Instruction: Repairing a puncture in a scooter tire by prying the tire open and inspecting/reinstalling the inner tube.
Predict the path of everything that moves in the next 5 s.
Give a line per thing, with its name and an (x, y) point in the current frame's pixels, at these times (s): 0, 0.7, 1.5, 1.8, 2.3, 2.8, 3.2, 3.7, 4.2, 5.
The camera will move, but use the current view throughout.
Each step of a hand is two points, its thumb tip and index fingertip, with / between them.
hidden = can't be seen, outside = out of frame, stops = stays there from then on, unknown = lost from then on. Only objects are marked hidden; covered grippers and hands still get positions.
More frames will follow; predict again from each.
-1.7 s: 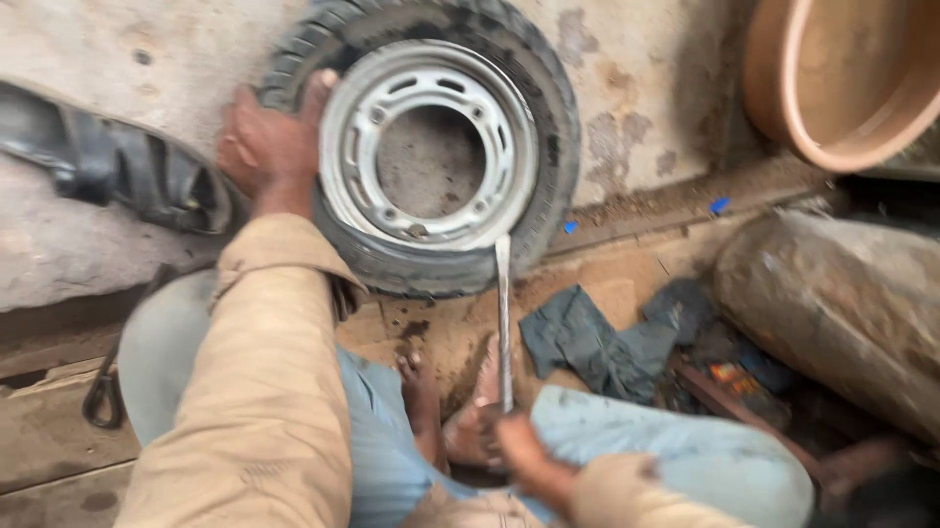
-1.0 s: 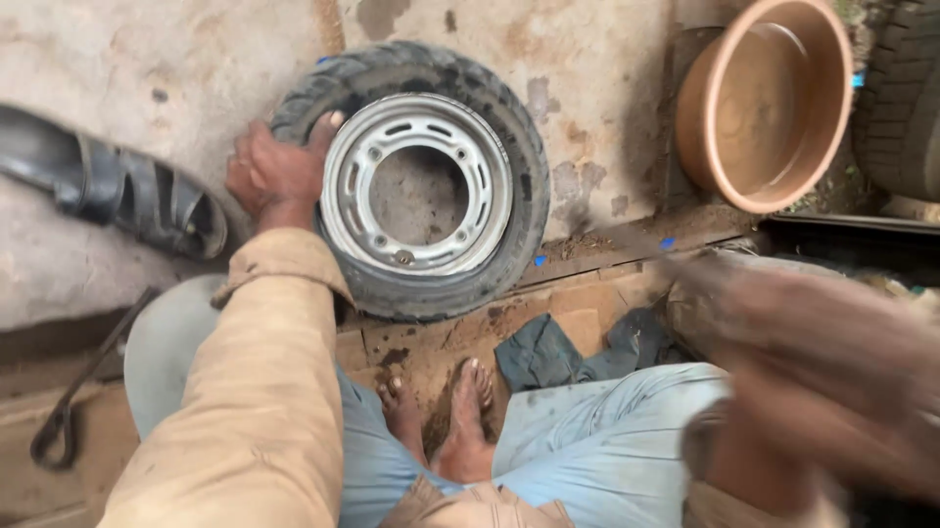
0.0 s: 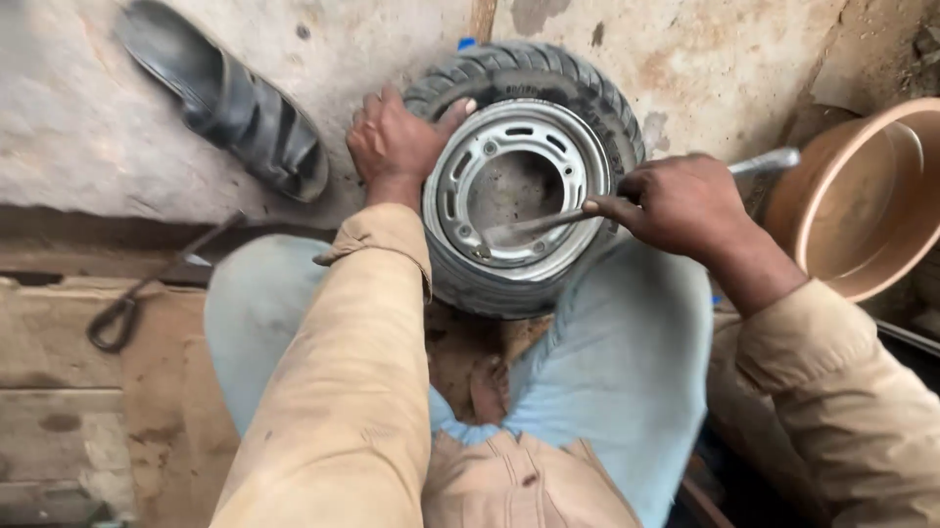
steel tire lever: (632, 201) (561, 173) (546, 167) (550, 157) (538, 163) (539, 168) (556, 312) (570, 384) (570, 399) (532, 370)
left hand: (469, 109)/(392, 101) (470, 118)/(389, 114) (467, 115)/(389, 113) (466, 108)/(391, 102) (467, 111)/(393, 104) (469, 112)/(396, 108) (472, 117)/(395, 107) (467, 113)/(393, 101) (467, 105)/(389, 87) (469, 96)/(381, 81)
right hand: (589, 219)/(629, 211) (540, 226)/(574, 207) (548, 155)/(526, 192) (549, 156)/(530, 192) (532, 161)/(522, 198) (563, 33)/(543, 79) (588, 340)/(575, 352) (580, 461)/(588, 477) (594, 473)/(607, 422) (532, 393)/(540, 392)

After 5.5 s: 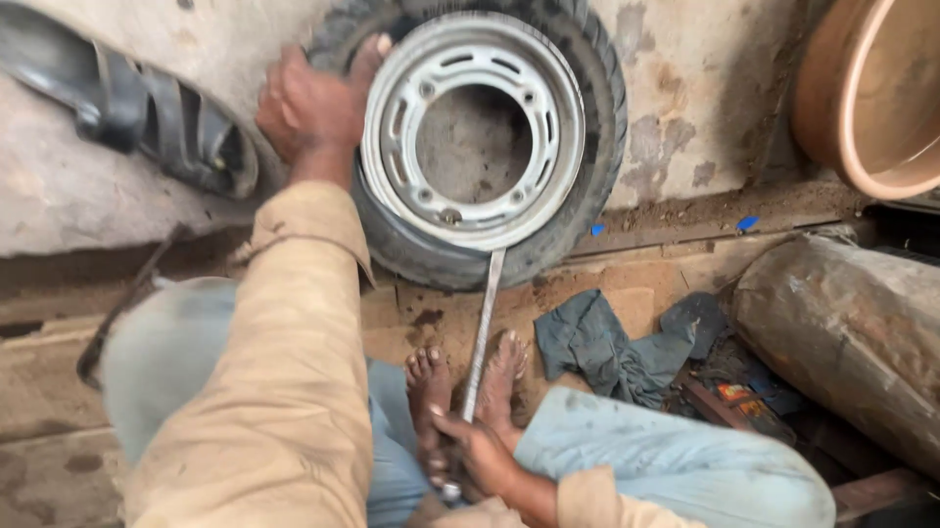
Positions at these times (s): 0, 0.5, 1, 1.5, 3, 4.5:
scooter tire on silver rim: (470, 132) (478, 138) (489, 140) (490, 137) (495, 119) (505, 125)
steel tire lever: (474, 374) (399, 276) (608, 187) (548, 157) (571, 172) (460, 321)
left hand: (388, 48)/(300, 58) (392, 42)/(303, 45) (416, 64)/(333, 67) (419, 65)/(337, 74) (419, 36)/(339, 52) (429, 13)/(340, 12)
right hand: (434, 410)/(429, 435) (343, 306)/(338, 300) (557, 189)/(615, 205) (489, 207)/(542, 184) (621, 159)/(653, 154) (453, 390)/(465, 364)

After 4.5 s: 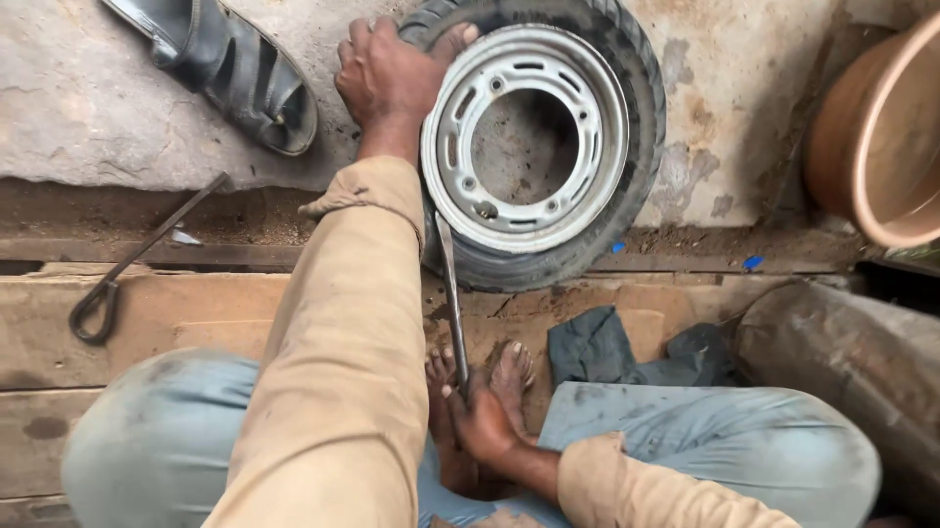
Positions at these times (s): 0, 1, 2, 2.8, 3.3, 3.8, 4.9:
scooter tire on silver rim: (523, 138) (582, 65) outside outside outside outside (554, 43)
steel tire lever: (455, 323) (527, 249) outside outside outside outside (616, 338)
left hand: (471, 29)/(386, 17) (463, 120)/(440, 160) (493, 57)/(471, 87) (510, 198)/(556, 85) (551, 190)/(532, 88) (525, 175)/(465, 58) (92, 395)/(40, 372)
right hand: (444, 389)/(456, 366) (528, 313)/(539, 307) outside outside outside outside (585, 205)/(580, 171)

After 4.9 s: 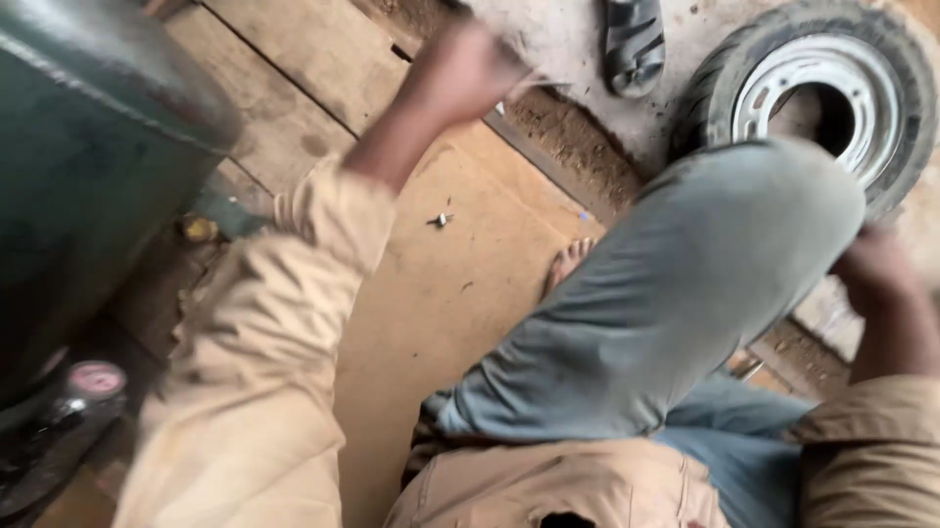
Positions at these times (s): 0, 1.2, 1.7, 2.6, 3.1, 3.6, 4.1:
small metal valve key: (439, 220) (554, 92) (654, 127) (827, 188) (830, 200) (831, 193) (834, 193)
left hand: (524, 92)/(516, 65) (545, 119)/(523, 115) (879, 157)/(882, 146) (794, 205)/(790, 196) (786, 215)/(781, 202) stops
right hand: (807, 230)/(803, 219) (763, 173)/(754, 176) outside/(906, 120) (915, 184)/(893, 187) (857, 191)/(845, 187) (835, 196)/(837, 194) (834, 195)/(833, 196)

